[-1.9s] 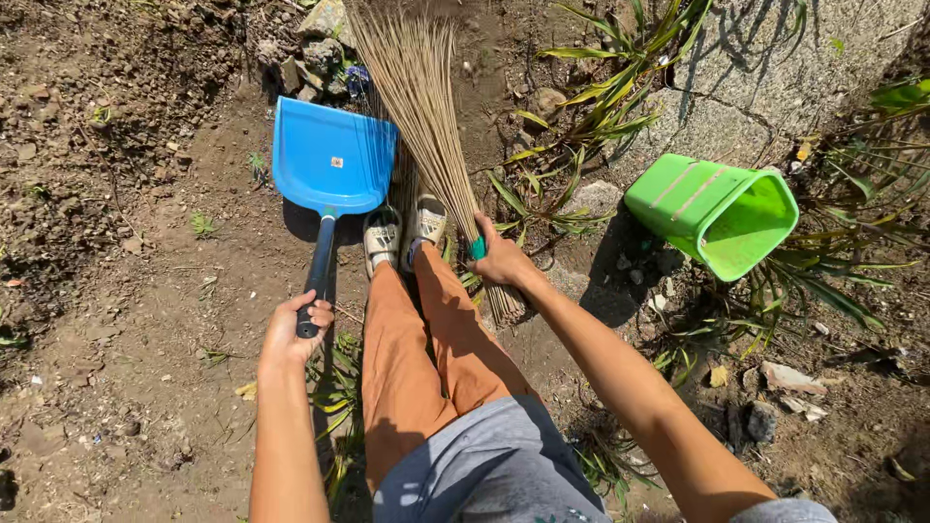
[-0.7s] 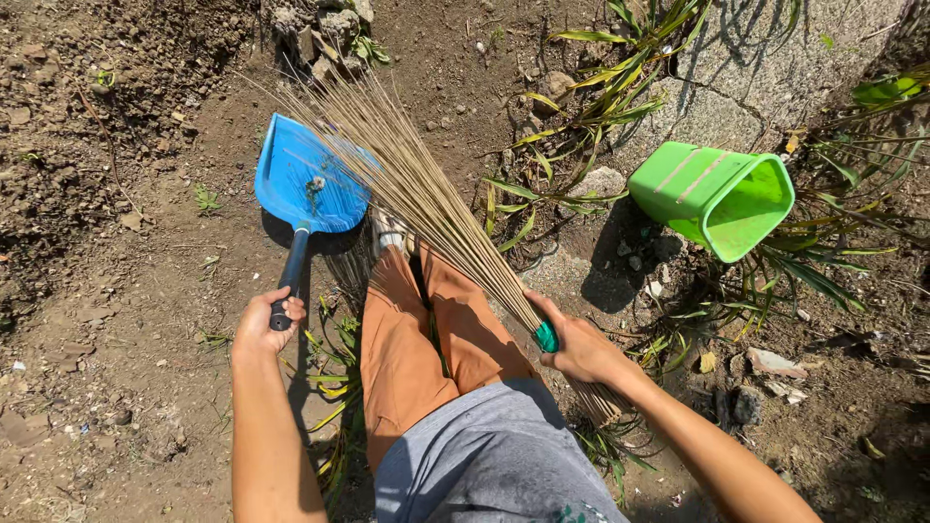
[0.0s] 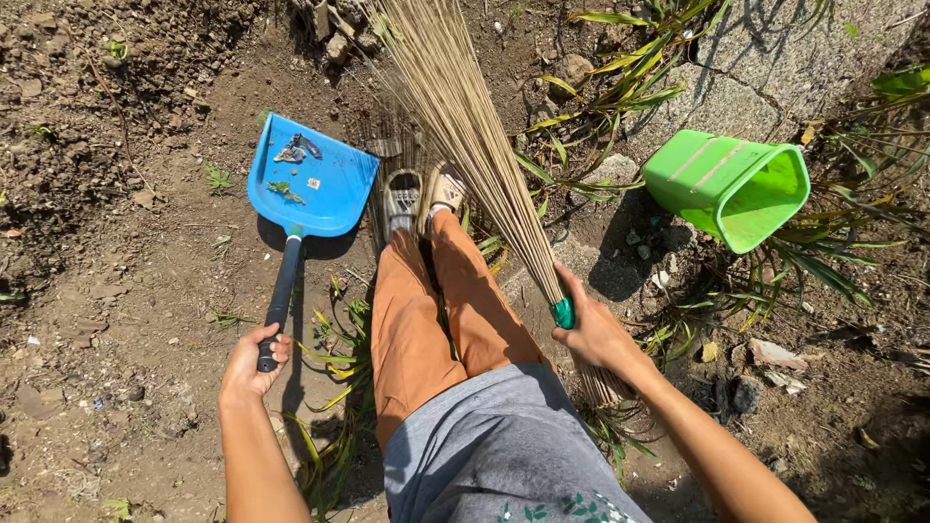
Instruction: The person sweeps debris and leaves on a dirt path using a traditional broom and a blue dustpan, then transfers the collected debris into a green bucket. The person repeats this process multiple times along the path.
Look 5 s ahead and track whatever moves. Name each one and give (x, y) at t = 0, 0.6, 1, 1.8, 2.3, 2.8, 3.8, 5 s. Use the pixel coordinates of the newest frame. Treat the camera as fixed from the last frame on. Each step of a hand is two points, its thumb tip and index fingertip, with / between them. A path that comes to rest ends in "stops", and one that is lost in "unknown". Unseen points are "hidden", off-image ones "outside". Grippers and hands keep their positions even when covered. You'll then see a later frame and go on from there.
blue dustpan with black handle: (308, 198) (303, 193) (332, 155) (452, 49) outside outside outside outside
stick broom with green band: (494, 177) (441, 249) (465, 123) (626, 102) outside outside outside outside
left hand: (283, 314)/(278, 313) (275, 303)/(269, 304) (320, 249)/(319, 258) (405, 180)/(403, 187) outside outside outside outside
right hand: (550, 332)/(558, 258) (520, 382)/(515, 307) (504, 244)/(505, 171) (622, 271)/(651, 225) outside (798, 94)/outside (673, 25)/outside (792, 84)/outside

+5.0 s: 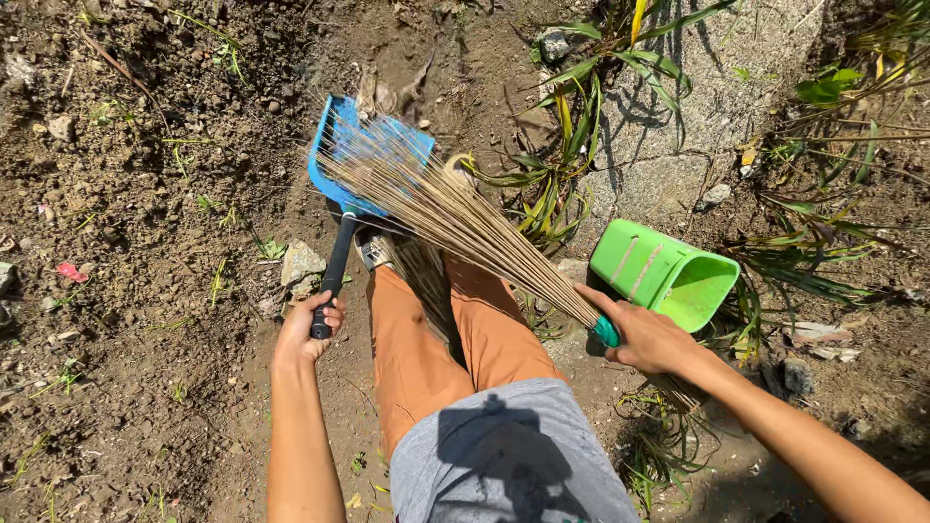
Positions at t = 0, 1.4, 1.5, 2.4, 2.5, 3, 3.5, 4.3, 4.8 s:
blue dustpan with black handle: (363, 177) (407, 54) (405, 53) (398, 64) (401, 66) (389, 81) (373, 84) (347, 90) (327, 94)
stick broom with green band: (487, 244) outside (563, 40) (572, 77) (588, 93) (595, 6) (508, 171) (485, 185) (467, 94)
small round plastic cup: hidden hidden hidden outside outside outside outside outside (376, 15)
left hand: (332, 285)/(339, 284) (373, 129)/(377, 140) (381, 125)/(384, 137) (385, 136)/(385, 146) (385, 138)/(386, 146) (349, 158)/(360, 165) (319, 169)/(336, 173) (302, 188)/(308, 194) (293, 169)/(305, 181)
right hand: (604, 351)/(577, 275) (632, 82)/outside (657, 132)/(618, 55) (709, 127)/(647, 94) (747, 153)/(679, 112) (624, 100)/outside (618, 290)/(596, 208) (598, 328)/(578, 238) (554, 202)/(523, 123)

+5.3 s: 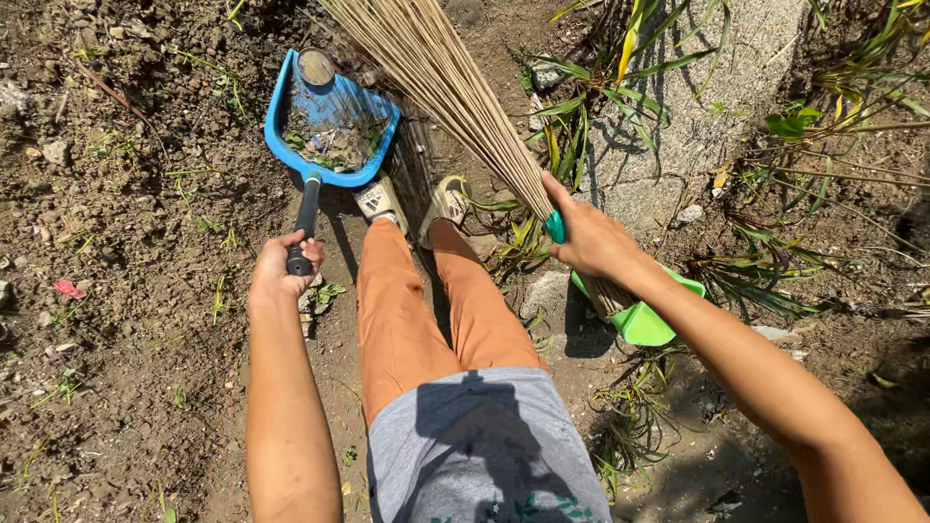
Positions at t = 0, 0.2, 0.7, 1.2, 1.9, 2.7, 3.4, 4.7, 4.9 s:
blue dustpan with black handle: (327, 139) (327, 135) (327, 141) (393, 84) (864, 36) (752, 363) (829, 313) outside outside
stick broom with green band: (477, 123) (431, 137) (473, 231) (572, 141) (752, 283) (619, 410) (677, 416) outside outside
small round plastic cup: (315, 68) (311, 69) (332, 82) (354, 95) (654, 3) (632, 275) hidden hidden hidden
left hand: (308, 221)/(317, 231) (307, 223)/(316, 232) (328, 230)/(329, 237) (358, 241)/(347, 233) (650, 85)/(652, 44) (659, 286)/(700, 283) (670, 259)/(690, 236) outside outside
right hand: (549, 254)/(544, 169) (502, 248)/(485, 171) (563, 373)/(555, 294) (589, 305)/(610, 236) (663, 356)/(686, 344) (567, 392)/(553, 407) (594, 416)/(609, 436) outside outside

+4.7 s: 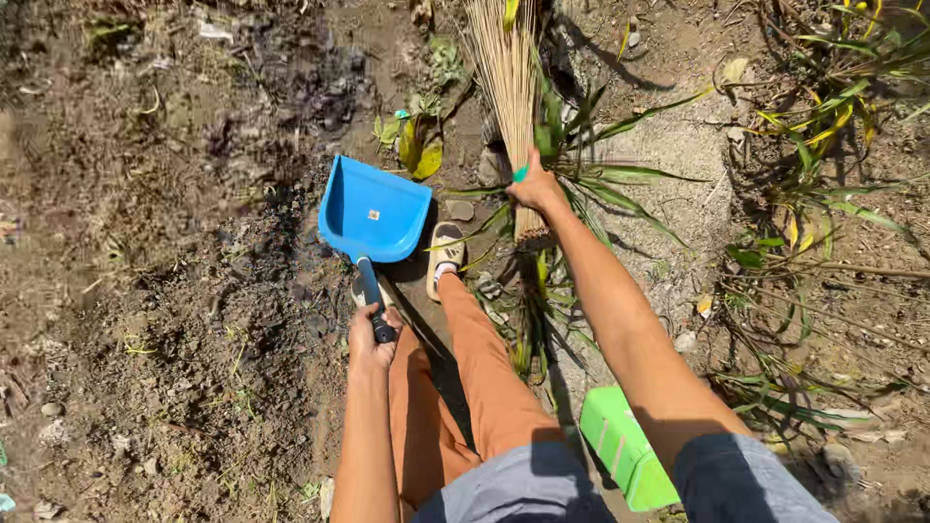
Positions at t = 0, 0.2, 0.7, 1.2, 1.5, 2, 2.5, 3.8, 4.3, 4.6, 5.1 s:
blue dustpan with black handle: (372, 224) (371, 213) (370, 218) (366, 222) (371, 227) (369, 233) (360, 231) (347, 238) (358, 237) stops
stick broom with green band: (514, 109) (485, 180) (515, 126) (497, 243) (518, 134) (479, 297) (445, 165) (490, 227) (474, 288) (496, 225) (447, 293)
broad yellow-green leaf: (420, 150) (420, 150) (420, 150) (420, 150) (420, 150) (386, 212) (378, 207) (374, 235) (387, 234) (389, 227) hidden
left hand: (378, 291)/(380, 298) (386, 266)/(389, 273) (390, 277)/(391, 283) (387, 295)/(389, 301) (394, 293)/(394, 299) (390, 303)/(390, 307) (379, 291)/(384, 296) (385, 311)/(388, 316) (389, 301)/(391, 305) (389, 301)/(392, 306) (390, 306)/(392, 314)
right hand: (495, 195)/(528, 128) (528, 271)/(526, 205) (534, 222)/(541, 149) (622, 349)/(586, 267) (541, 227)/(549, 156) (598, 397)/(563, 316) (489, 242)/(463, 169) (611, 346)/(585, 270) (582, 383)/(555, 313) (595, 345)/(578, 267) (540, 391)/(521, 323)

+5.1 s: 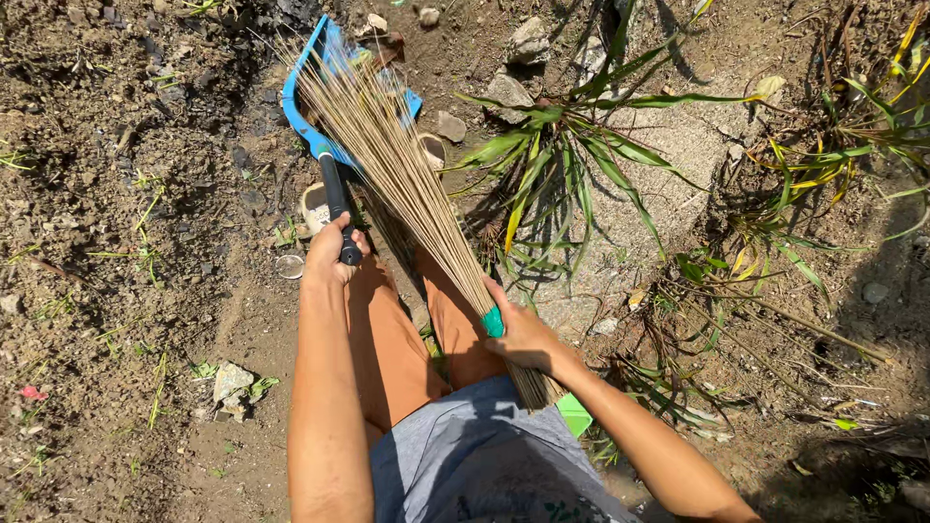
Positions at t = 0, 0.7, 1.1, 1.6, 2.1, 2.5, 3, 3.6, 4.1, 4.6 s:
blue dustpan with black handle: (343, 116) (421, 81) (688, 291) (671, 469) (616, 500) (599, 486) (622, 506) (624, 506) (601, 518) (709, 420)
stick broom with green band: (421, 215) (438, 297) (560, 406) (542, 494) outside outside outside outside outside outside
broad yellow-green leaf: hidden hidden hidden hidden (600, 473) (579, 465) (579, 462) (579, 462) hidden hidden
left hand: (352, 208)/(351, 216) (309, 276)/(306, 251) (474, 339)/(482, 320) (586, 448)/(595, 423) (544, 462)/(579, 453) (505, 434)/(544, 439) (512, 462)/(553, 469) (516, 469)/(554, 472) (498, 492)/(538, 485) (528, 458)/(525, 440)
right hand: (486, 343)/(488, 271) (425, 477)/(466, 402) outside/(487, 506) outside outside outside outside outside outside outside

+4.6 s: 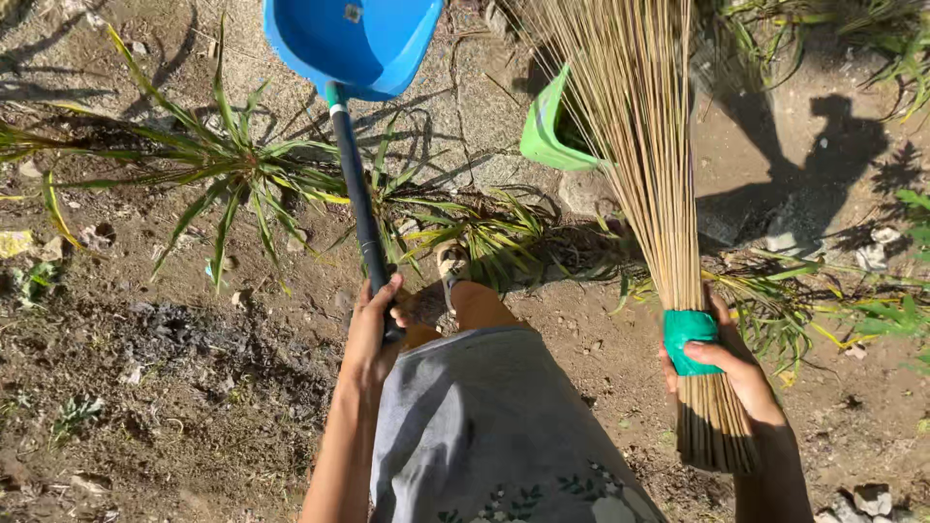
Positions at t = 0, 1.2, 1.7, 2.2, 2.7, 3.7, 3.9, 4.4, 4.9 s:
blue dustpan with black handle: (349, 41) (177, 87) outside outside outside outside outside outside outside
stick broom with green band: (654, 182) (330, 201) (171, 297) (107, 427) outside outside outside outside outside
green plastic bucket: (564, 123) (584, 115) (488, 104) (125, 140) outside outside outside stops
left hand: (400, 279)/(396, 274) (380, 312)/(369, 310) (278, 391)/(268, 379) (208, 467)/(209, 459) (59, 399)/(60, 400) (39, 350)/(52, 356) (23, 346)/(49, 352) (9, 406)/(34, 404) (5, 336)/(18, 332)
right hand: (673, 344)/(686, 280) (564, 130)/(551, 131) (484, 123)/(471, 124) (197, 158)/(211, 165) outside outside outside outside outside

